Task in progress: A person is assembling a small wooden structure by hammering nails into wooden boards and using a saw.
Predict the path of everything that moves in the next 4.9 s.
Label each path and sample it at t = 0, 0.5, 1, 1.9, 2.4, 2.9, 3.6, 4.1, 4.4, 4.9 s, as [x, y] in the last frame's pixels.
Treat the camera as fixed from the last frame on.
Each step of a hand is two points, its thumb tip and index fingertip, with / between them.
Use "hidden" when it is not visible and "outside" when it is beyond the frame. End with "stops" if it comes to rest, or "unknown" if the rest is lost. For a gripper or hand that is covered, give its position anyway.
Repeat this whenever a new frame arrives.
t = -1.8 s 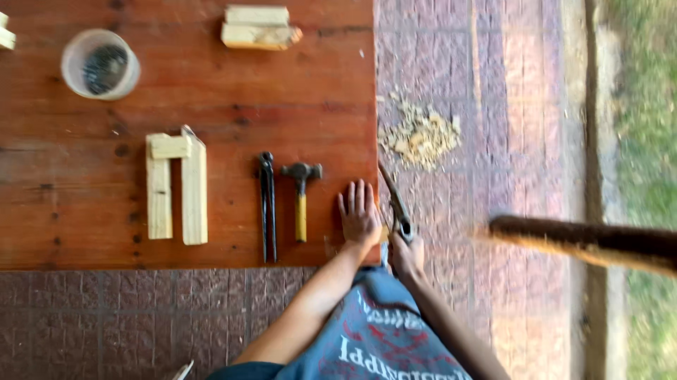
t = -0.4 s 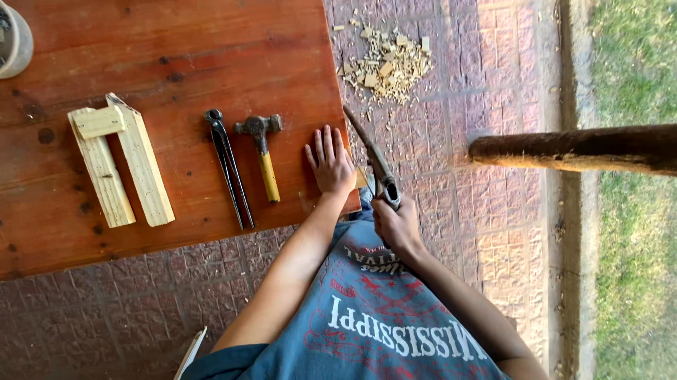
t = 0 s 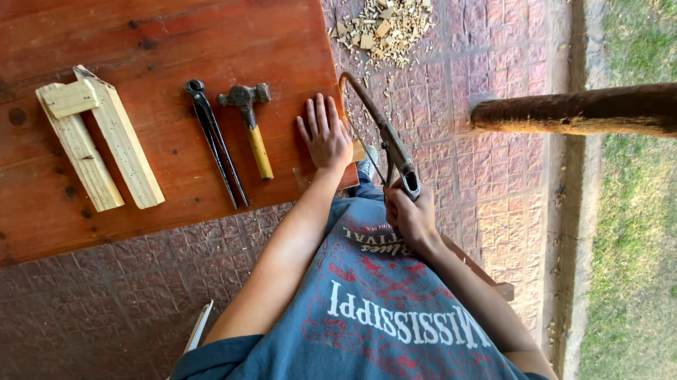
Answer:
metal hacksaw: [379, 135] [374, 135] [357, 104] [359, 105] [359, 104] [356, 98] [358, 97] [380, 108] [382, 124] [386, 131]
right hand: [388, 191]/[395, 207] [380, 191]/[383, 208] [360, 137]/[362, 151] [362, 144]/[362, 155] [360, 144]/[360, 158] [358, 143]/[358, 155] [358, 137]/[359, 148] [385, 162]/[390, 179] [391, 185]/[399, 201] [397, 194]/[405, 208]

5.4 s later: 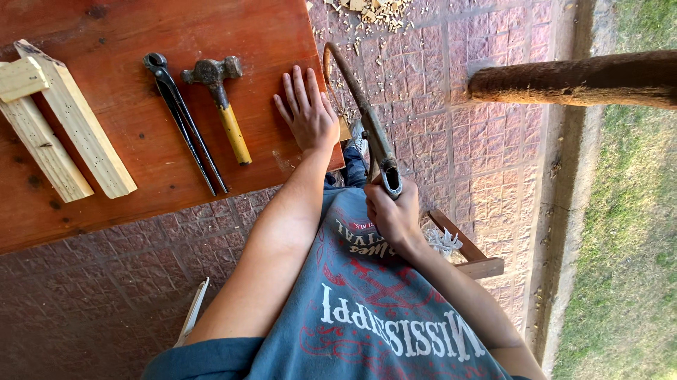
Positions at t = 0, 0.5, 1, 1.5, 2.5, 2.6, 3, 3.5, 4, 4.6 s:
metal hacksaw: [364, 116] [352, 90] [335, 64] [355, 94] [358, 91] [360, 93] [341, 71] [357, 87] [341, 67] [367, 98]
right hand: [368, 188]/[382, 205] [356, 151]/[359, 173] [339, 109]/[341, 125] [357, 151]/[359, 169] [367, 155]/[371, 173] [368, 152]/[374, 169] [342, 113]/[343, 124] [361, 143]/[377, 149] [346, 117]/[352, 129] [374, 157]/[377, 176]

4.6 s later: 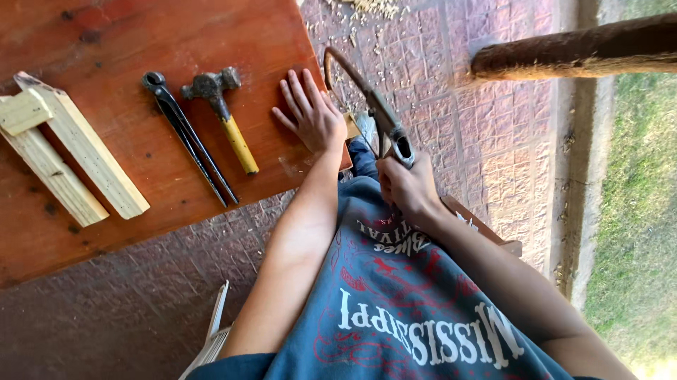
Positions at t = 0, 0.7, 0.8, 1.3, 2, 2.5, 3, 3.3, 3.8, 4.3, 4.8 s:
metal hacksaw: [367, 107] [351, 93] [350, 89] [341, 89] [364, 109] [341, 90] [355, 93] [343, 89] [360, 91] [341, 78] [342, 82]
left hand: [320, 95]/[305, 74] [322, 98]/[304, 78] [321, 96]/[303, 74] [333, 91]/[302, 72] [322, 93]/[305, 71] [319, 95]/[302, 72] [320, 93]/[301, 72] stops
right hand: [379, 165]/[385, 184] [359, 138]/[373, 147] [357, 136]/[368, 147] [349, 138]/[359, 151] [374, 168]/[391, 185] [347, 128]/[359, 138] [361, 141]/[374, 151] [344, 126]/[357, 134] [370, 142]/[387, 151] [348, 120]/[362, 127] [345, 117]/[348, 131]

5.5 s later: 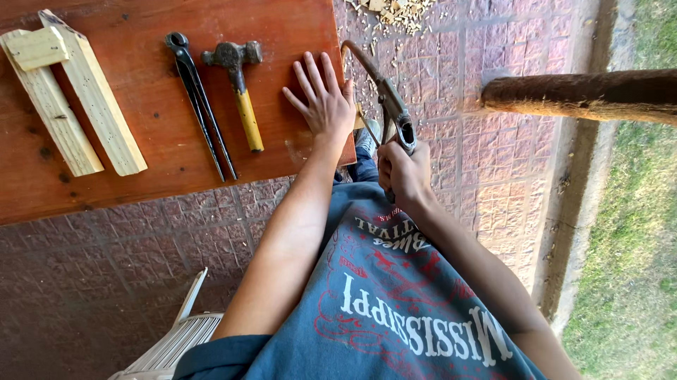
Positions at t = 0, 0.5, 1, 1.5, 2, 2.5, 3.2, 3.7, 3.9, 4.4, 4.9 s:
metal hacksaw: [381, 96] [377, 89] [375, 83] [377, 83] [359, 61] [360, 67] [390, 88] [369, 66] [379, 81] [363, 70] [368, 76]
left hand: [351, 80]/[323, 55] [341, 74]/[323, 53] [337, 70]/[323, 51] [339, 67]/[320, 44] [334, 70]/[320, 48] stops
right hand: [381, 153]/[395, 170] [375, 152]/[394, 166] [373, 148]/[385, 164] [379, 141]/[390, 162] [357, 106]/[369, 115] [357, 110]/[369, 119] [388, 145]/[405, 160] [366, 110]/[376, 122] [378, 136]/[393, 144] [363, 108]/[373, 115] [369, 128]/[382, 138]

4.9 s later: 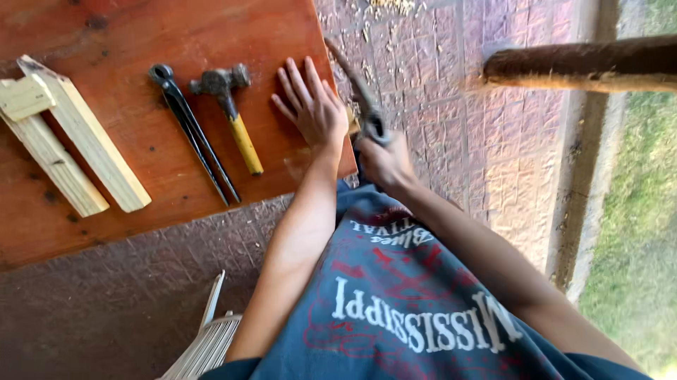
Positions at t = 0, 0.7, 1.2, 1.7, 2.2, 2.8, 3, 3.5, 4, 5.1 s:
metal hacksaw: [360, 91] [352, 77] [381, 116] [358, 89] [381, 116] [379, 113] [370, 88] [377, 109] [381, 115] [381, 88]
right hand: [365, 143]/[380, 154] [354, 120]/[369, 128] [385, 177]/[407, 194] [361, 139]/[376, 151] [391, 179]/[402, 194] [385, 182]/[394, 193] [374, 139]/[377, 147] [384, 179]/[396, 192] [385, 178]/[402, 188] [392, 163]/[397, 175]

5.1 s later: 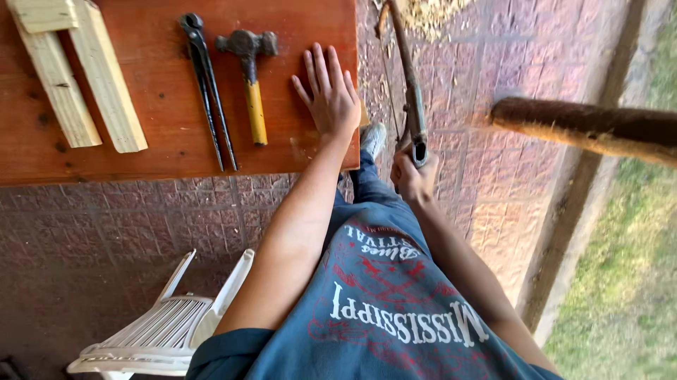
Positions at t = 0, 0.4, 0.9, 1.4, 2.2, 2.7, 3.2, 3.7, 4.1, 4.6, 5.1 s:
metal hacksaw: [405, 84] [381, 53] outside outside outside outside outside hidden hidden hidden hidden
small thin tan wood piece: [362, 115] [343, 124] [329, 121] [329, 121] [329, 121] [329, 121] [329, 121] hidden hidden hidden hidden
left hand: [345, 71]/[330, 46] [339, 85]/[329, 67] [327, 144]/[320, 131] [316, 131]/[317, 122] [290, 160]/[283, 154] [197, 211]/[186, 206] [100, 273]/[92, 271] outside outside outside outside
right hand: [399, 160]/[402, 172] [384, 144]/[388, 155] [349, 101]/[355, 88] [324, 93]/[330, 71] [299, 112]/[294, 101] [219, 173]/[218, 169] [101, 232]/[98, 230] outside outside outside outside

